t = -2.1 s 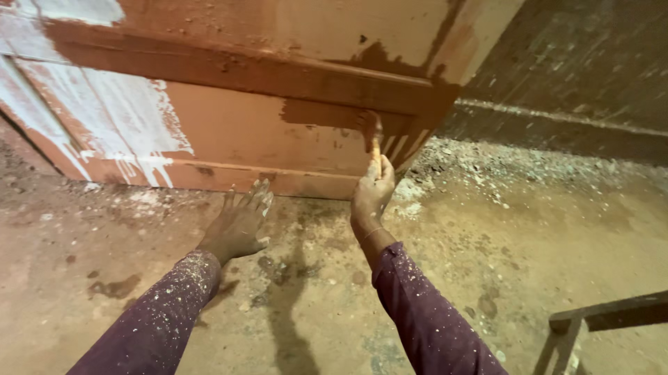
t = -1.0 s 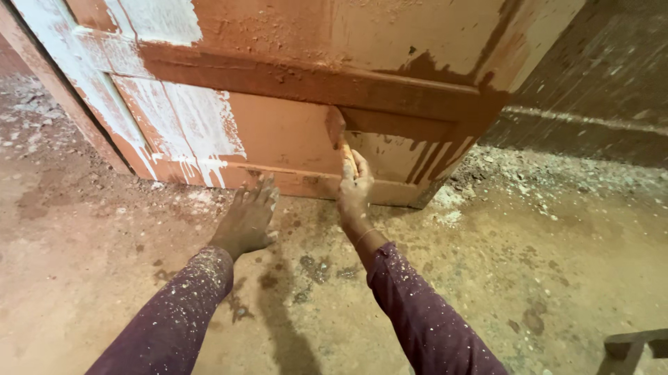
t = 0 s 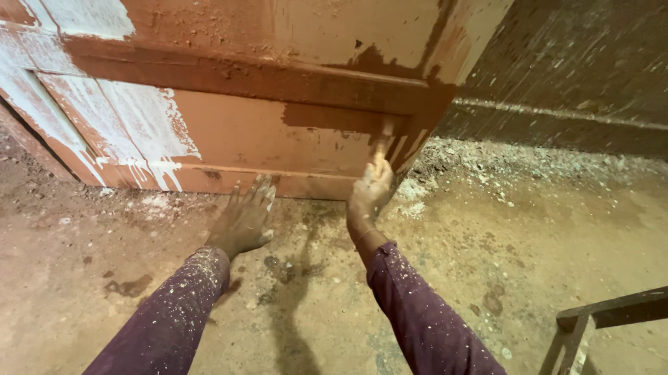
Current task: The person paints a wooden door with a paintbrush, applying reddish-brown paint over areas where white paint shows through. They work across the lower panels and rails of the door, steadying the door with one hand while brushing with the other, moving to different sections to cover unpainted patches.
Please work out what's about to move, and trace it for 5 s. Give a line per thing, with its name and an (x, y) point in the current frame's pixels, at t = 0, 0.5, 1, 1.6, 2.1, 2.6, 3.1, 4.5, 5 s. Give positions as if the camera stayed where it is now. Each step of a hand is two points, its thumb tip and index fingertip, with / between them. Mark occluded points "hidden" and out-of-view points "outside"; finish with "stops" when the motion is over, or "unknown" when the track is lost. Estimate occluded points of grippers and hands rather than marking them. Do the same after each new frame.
paintbrush with yellow handle: (383, 147) (328, 144) (356, 145) (371, 145) (377, 143) (326, 145) (348, 145) (340, 142) (408, 85)
left hand: (271, 239)/(269, 191) (268, 236)/(268, 187) (264, 233)/(262, 187) (259, 235)/(257, 186) (262, 223)/(254, 179) (260, 227)/(255, 181) (267, 233)/(265, 186) (253, 238)/(255, 194) (279, 179)/(259, 131)
right hand: (371, 168)/(380, 159) (336, 163)/(339, 151) (352, 167)/(353, 156) (367, 162)/(372, 152) (372, 164)/(380, 152) (338, 159)/(338, 149) (347, 166)/(357, 153) (343, 164)/(348, 149) (397, 123)/(418, 104)

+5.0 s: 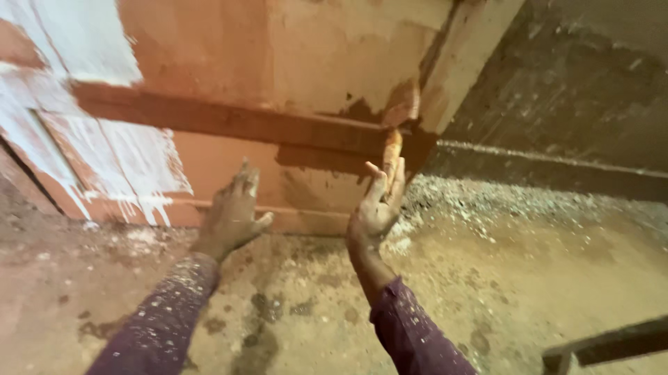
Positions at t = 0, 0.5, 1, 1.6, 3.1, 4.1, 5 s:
paintbrush with yellow handle: (395, 134) (341, 169) (327, 183) (315, 188) (367, 192) (363, 184) (329, 183)
left hand: (270, 216)/(253, 170) (256, 204)/(217, 184) (237, 199)/(203, 181) (250, 190)/(229, 181) (264, 194)/(239, 172) (267, 203)/(236, 181) (260, 203)/(223, 182)
right hand: (385, 168)/(404, 151) (337, 200)/(343, 184) (326, 207)/(329, 193) (324, 210)/(325, 197) (369, 207)/(368, 202) (360, 201)/(361, 194) (332, 200)/(333, 192)

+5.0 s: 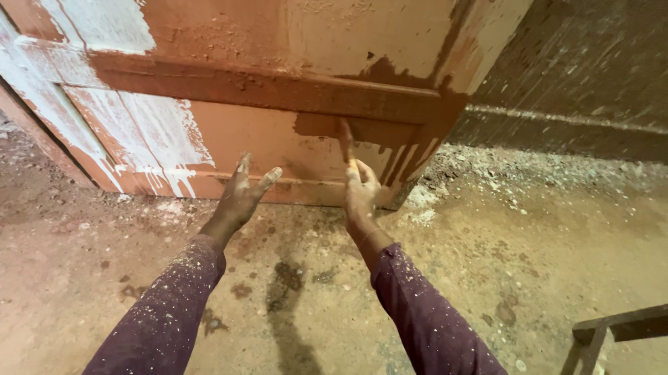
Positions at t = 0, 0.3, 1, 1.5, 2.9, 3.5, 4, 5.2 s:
paintbrush with yellow handle: (350, 152) (391, 155) (388, 154) (383, 157) (389, 156) (388, 152) (354, 154) (366, 154)
left hand: (279, 173)/(243, 153) (285, 176)/(252, 154) (291, 182)/(256, 160) (304, 196)/(271, 167) (302, 194)/(267, 162) (298, 195)/(261, 161) (293, 197)/(258, 164) (288, 193)/(249, 161)
right hand: (352, 170)/(353, 162) (388, 168)/(390, 161) (386, 173)/(388, 165) (380, 173)/(384, 164) (381, 174)/(386, 167) (382, 173)/(385, 167) (361, 175)/(359, 165) (369, 170)/(370, 162)

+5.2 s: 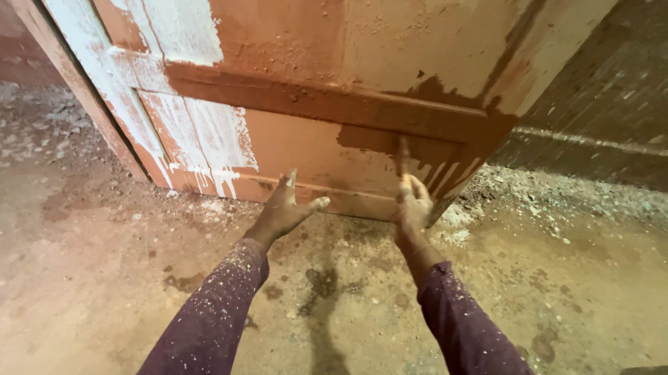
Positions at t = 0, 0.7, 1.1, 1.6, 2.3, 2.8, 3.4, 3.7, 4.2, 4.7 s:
paintbrush with yellow handle: (404, 169) (400, 167) (433, 171) (390, 169) (405, 169) (376, 172) (376, 171) (422, 170) (411, 171) (370, 163)
left hand: (326, 201)/(290, 168) (330, 200)/(294, 168) (338, 203)/(305, 171) (336, 205)/(301, 170) (339, 213)/(309, 174) (341, 214)/(309, 174) (334, 216)/(305, 176) stops
right hand: (406, 186)/(407, 177) (403, 182)/(403, 176) (423, 186)/(425, 181) (396, 185)/(396, 179) (403, 187)/(406, 179) (385, 187)/(385, 180) (387, 188)/(387, 181) (417, 184)/(420, 180) (405, 184)/(407, 180) (378, 178)/(377, 173)

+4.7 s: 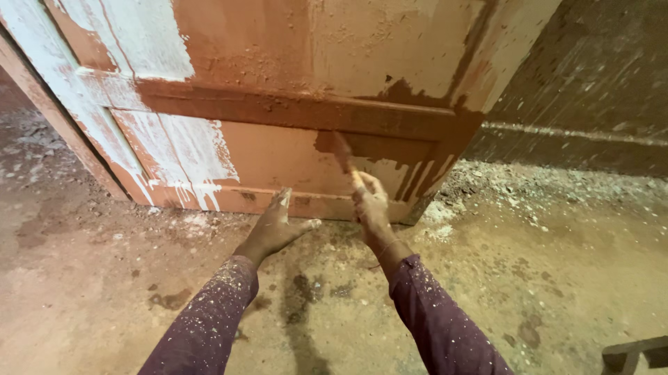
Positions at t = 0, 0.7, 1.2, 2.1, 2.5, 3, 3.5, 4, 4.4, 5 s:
paintbrush with yellow handle: (350, 167) (349, 166) (363, 169) (378, 170) (375, 170) (396, 174) (410, 173) (387, 171) (371, 171) (375, 170)
right hand: (359, 181)/(358, 176) (361, 182)/(361, 176) (365, 185)/(366, 180) (381, 185)/(381, 181) (376, 185)/(377, 181) (397, 188)/(399, 185) (397, 190)/(403, 187) (386, 188)/(390, 185) (378, 188)/(380, 184) (380, 185)/(380, 182)

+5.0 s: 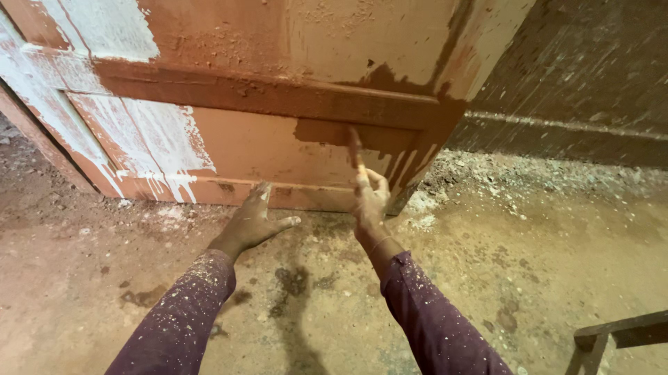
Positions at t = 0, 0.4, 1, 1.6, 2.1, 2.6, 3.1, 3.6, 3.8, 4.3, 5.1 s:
paintbrush with yellow handle: (358, 159) (382, 159) (362, 158) (348, 162) (336, 163) (353, 166) (370, 161) (371, 158) (335, 159) (357, 160) (339, 161)
right hand: (363, 175)/(363, 172) (376, 175)/(379, 174) (362, 177)/(366, 171) (351, 179)/(354, 173) (346, 178)/(348, 173) (353, 181)/(360, 177) (367, 178)/(374, 174) (364, 173)/(372, 170) (344, 175)/(346, 171) (359, 176)/(363, 172) (349, 178)/(352, 174)

